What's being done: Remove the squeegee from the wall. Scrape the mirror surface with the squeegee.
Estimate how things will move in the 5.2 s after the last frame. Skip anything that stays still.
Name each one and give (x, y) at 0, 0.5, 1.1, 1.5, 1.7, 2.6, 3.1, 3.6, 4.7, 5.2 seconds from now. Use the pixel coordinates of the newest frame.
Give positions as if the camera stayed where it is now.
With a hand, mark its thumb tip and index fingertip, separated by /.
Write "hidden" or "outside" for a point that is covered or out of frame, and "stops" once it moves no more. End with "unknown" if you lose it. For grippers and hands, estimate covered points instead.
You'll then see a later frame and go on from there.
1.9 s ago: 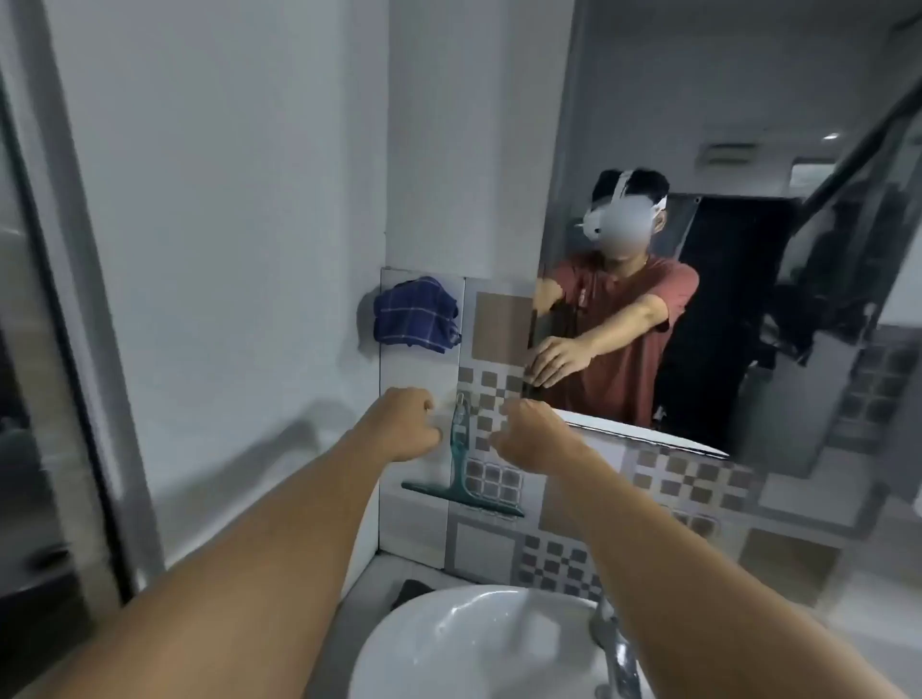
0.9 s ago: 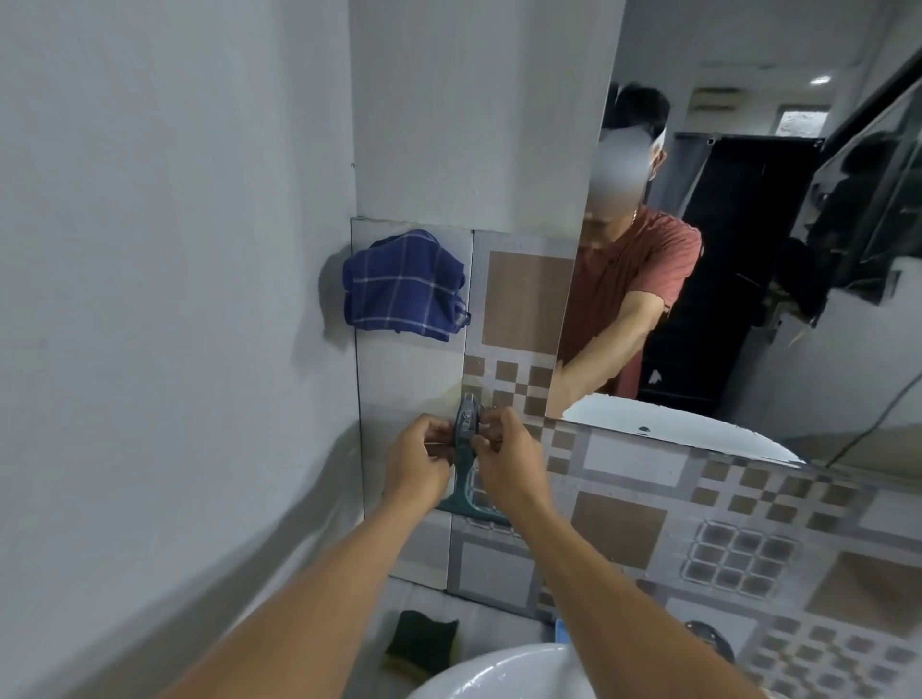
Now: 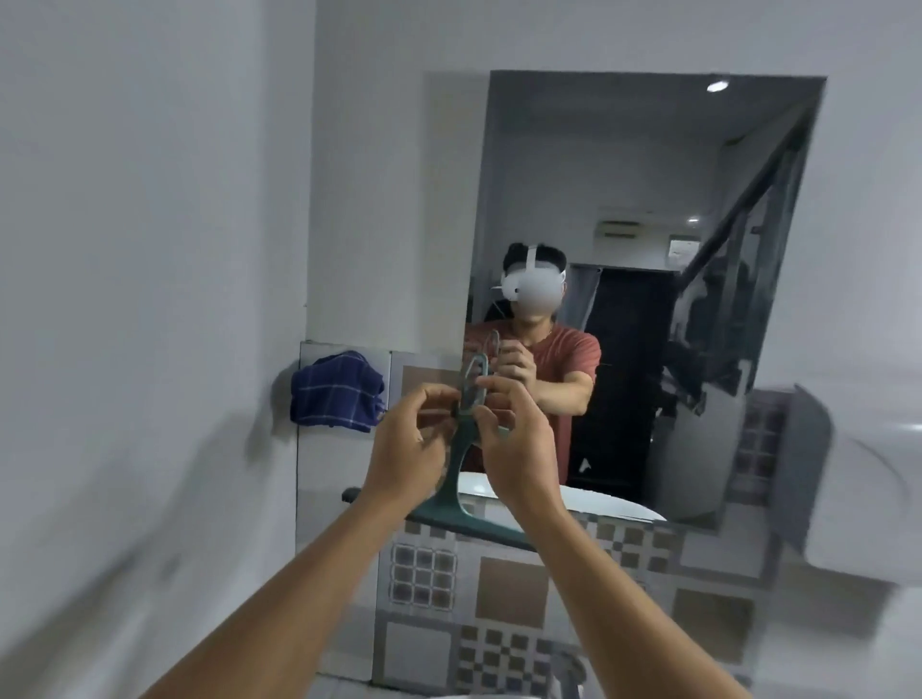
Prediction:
teal squeegee: (448, 490) (543, 415) (531, 274) (550, 247) (546, 208) (516, 173) (540, 166) (618, 156) (723, 159) (738, 178)
left hand: (455, 424)/(459, 397) (546, 415)/(571, 363) (574, 328)/(620, 301) (550, 380)/(554, 368) (540, 389)/(535, 367) (538, 366)/(541, 311) (544, 364)/(545, 301) (540, 373)/(542, 307) (532, 381)/(537, 311) (529, 381)/(536, 311)
right hand: (478, 408)/(473, 384) (618, 369)/(636, 343) (636, 345)/(645, 297) (611, 273)/(614, 238) (597, 230)/(598, 197) (560, 168)/(545, 145) (590, 161)/(572, 141) (672, 167)/(661, 144) (766, 193)/(760, 170) (753, 220)/(751, 208)

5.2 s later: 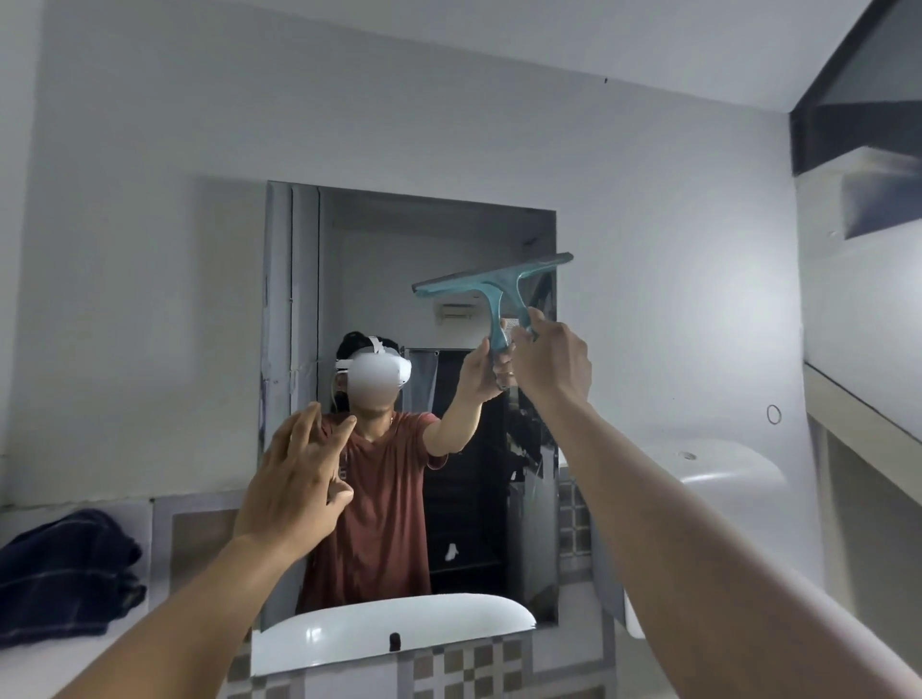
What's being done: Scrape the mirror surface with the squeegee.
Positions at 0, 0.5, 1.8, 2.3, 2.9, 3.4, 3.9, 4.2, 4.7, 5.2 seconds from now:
teal squeegee: (507, 285) (491, 328) (342, 376) (366, 382) (380, 386) (399, 384) (452, 387) (477, 385) (502, 388) (507, 404)
left hand: (345, 503)/(344, 421) (322, 538)/(325, 454) (311, 560)/(310, 481) (314, 570)/(302, 484) (285, 482)/(287, 458) (295, 428)/(306, 374) stops
right hand: (525, 321)/(524, 309) (480, 367)/(482, 369) (335, 430)/(359, 401) (391, 424)/(399, 384) (422, 418)/(418, 382) (449, 405)/(437, 374) (503, 410)/(489, 377) (525, 411)/(515, 378) (542, 424)/(536, 393) (533, 452)/(533, 428)

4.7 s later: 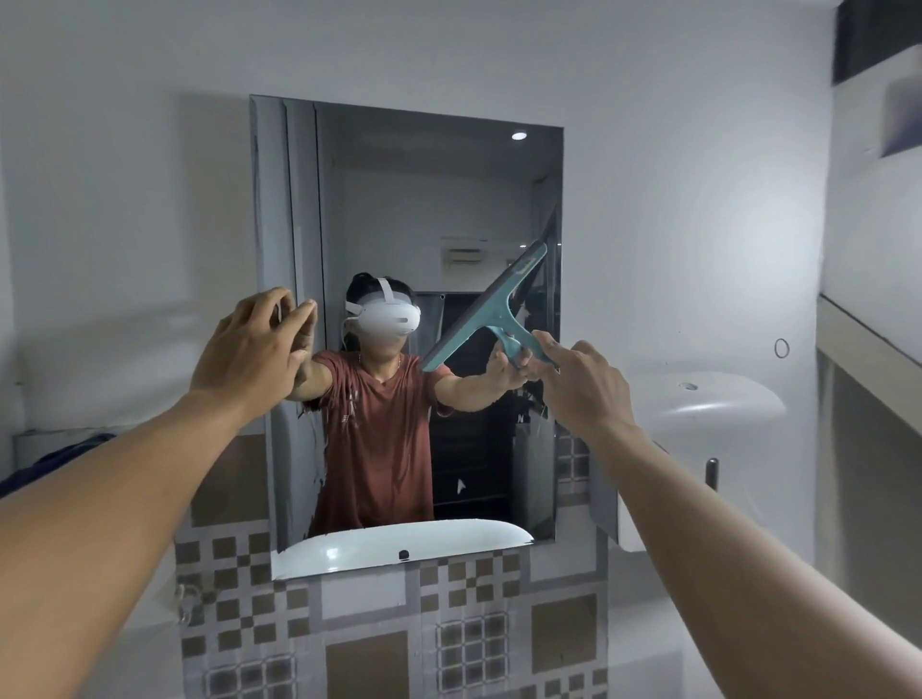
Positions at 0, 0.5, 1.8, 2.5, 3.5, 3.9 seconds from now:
teal squeegee: (503, 319) (508, 335) (367, 421) (364, 451) (485, 435) (502, 460)
left hand: (296, 354)/(297, 311) (297, 360)/(300, 307) (287, 331)/(294, 274) (301, 367)/(303, 307) (313, 418)/(316, 343) (314, 419)/(317, 344)
right hand: (543, 354)/(537, 324) (532, 381)/(533, 358) (333, 477)/(374, 442) (401, 492)/(400, 447) (517, 482)/(518, 441) (512, 515)/(518, 491)

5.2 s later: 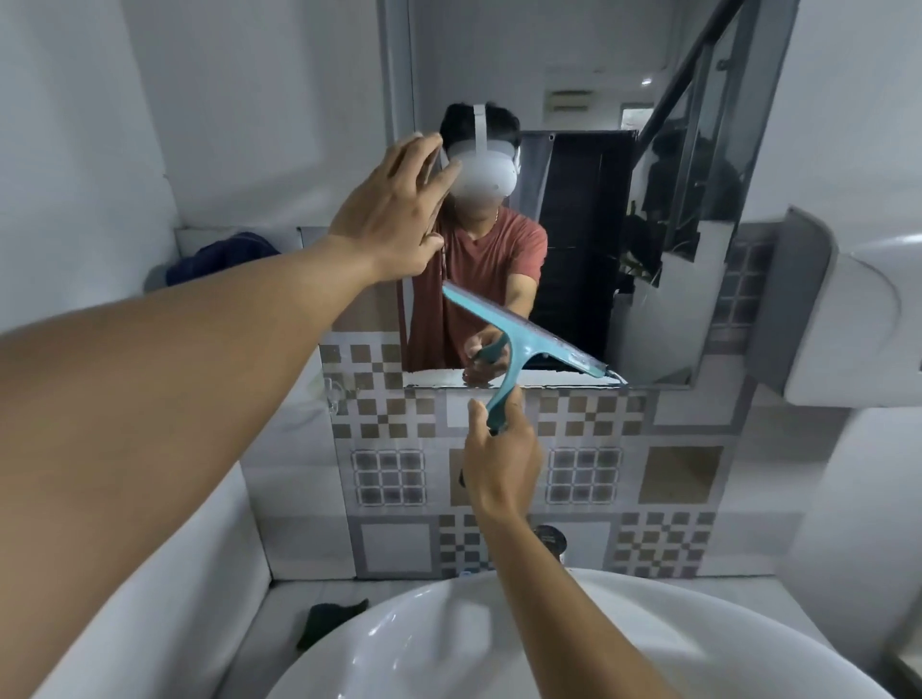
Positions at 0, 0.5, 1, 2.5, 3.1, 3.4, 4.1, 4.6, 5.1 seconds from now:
teal squeegee: (519, 352) (504, 357) (546, 340) (608, 382) (568, 388) (533, 394) (485, 402) (468, 414) (472, 448)
left hand: (435, 239)/(445, 159) (437, 239)/(447, 160) (437, 243)/(450, 167) (432, 244)/(449, 163) (430, 242)/(454, 163) (433, 241)/(453, 160) (440, 262)/(453, 196) (439, 266)/(452, 200) (437, 274)/(450, 211)
right hand: (482, 400)/(492, 394) (495, 416)/(513, 388) (580, 387)/(579, 349) (572, 415)/(561, 419) (527, 410)/(534, 413) (488, 422)/(494, 425) (447, 448)/(451, 439) (449, 463)/(465, 452) (478, 494)/(486, 490)

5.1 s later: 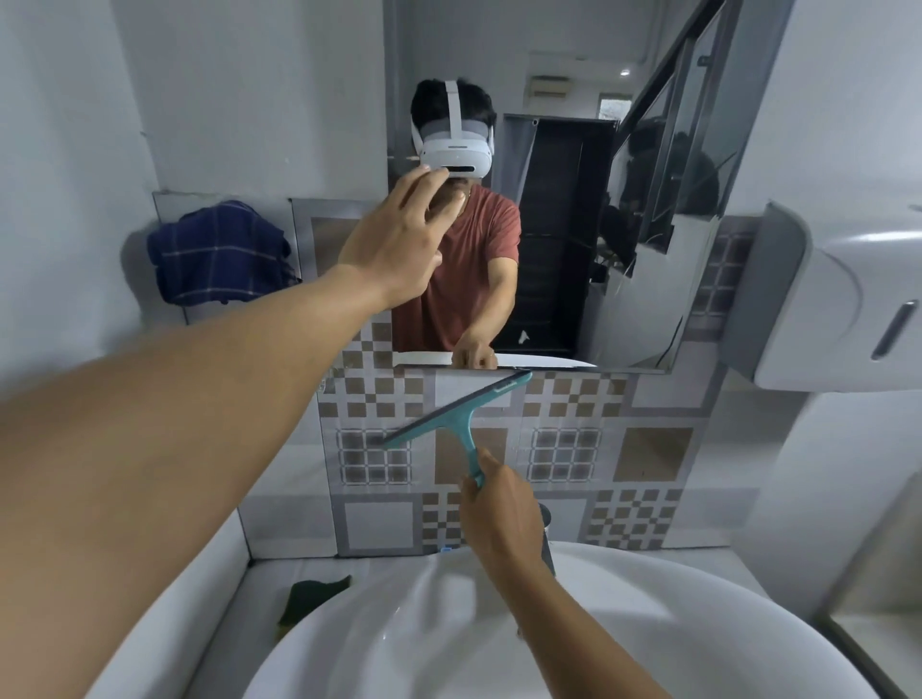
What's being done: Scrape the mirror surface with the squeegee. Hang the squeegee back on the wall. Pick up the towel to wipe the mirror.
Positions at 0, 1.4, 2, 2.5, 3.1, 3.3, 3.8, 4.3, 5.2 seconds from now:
teal squeegee: (462, 427) (573, 520) (359, 488) (259, 462) (280, 424) (285, 419) (267, 405) stops
left hand: (432, 253)/(448, 190) (526, 401)/(544, 381) (360, 359)/(361, 312) (302, 401)/(302, 369) (315, 399)/(313, 363) (317, 409)/(314, 374) (266, 357)/(270, 341) (195, 203)/(209, 182) (211, 223)/(208, 167)
right hand: (467, 472)/(474, 467) (550, 352)/(546, 333) (388, 321)/(381, 278) (321, 385)/(311, 348) (338, 394)/(326, 354) (343, 407)/(327, 363) (327, 348)/(317, 335) (246, 209)/(248, 202) (252, 217)/(248, 215)

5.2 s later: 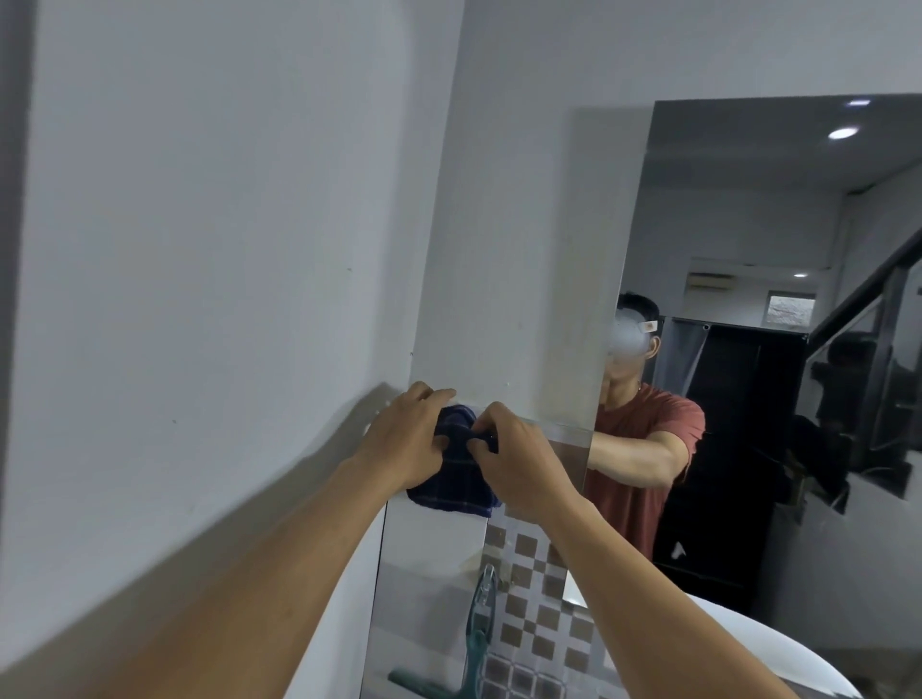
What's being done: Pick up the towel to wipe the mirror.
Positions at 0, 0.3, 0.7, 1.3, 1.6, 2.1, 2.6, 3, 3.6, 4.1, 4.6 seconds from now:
blue plaid towel: (455, 464) (496, 461) (614, 467) (792, 406) (802, 356) (787, 192) (721, 189) (712, 179) outside outside outside
left hand: (444, 434)/(453, 388) (484, 433)/(480, 415) (630, 423)/(621, 400) (857, 330)/(846, 337) (851, 290)/(846, 304) (702, 408)/(682, 323) (696, 415)/(688, 334) (696, 413)/(715, 342) (691, 416)/(704, 348) (693, 419)/(707, 346) (685, 464)/(690, 390)
right hand: (477, 435)/(475, 432) (525, 436)/(522, 429) (642, 433)/(657, 409) (863, 375)/(868, 341) (810, 358)/(893, 306) (774, 191)/(825, 115) (696, 189)/(710, 135) (664, 190)/(693, 120) (879, 145)/outside outside (917, 242)/outside

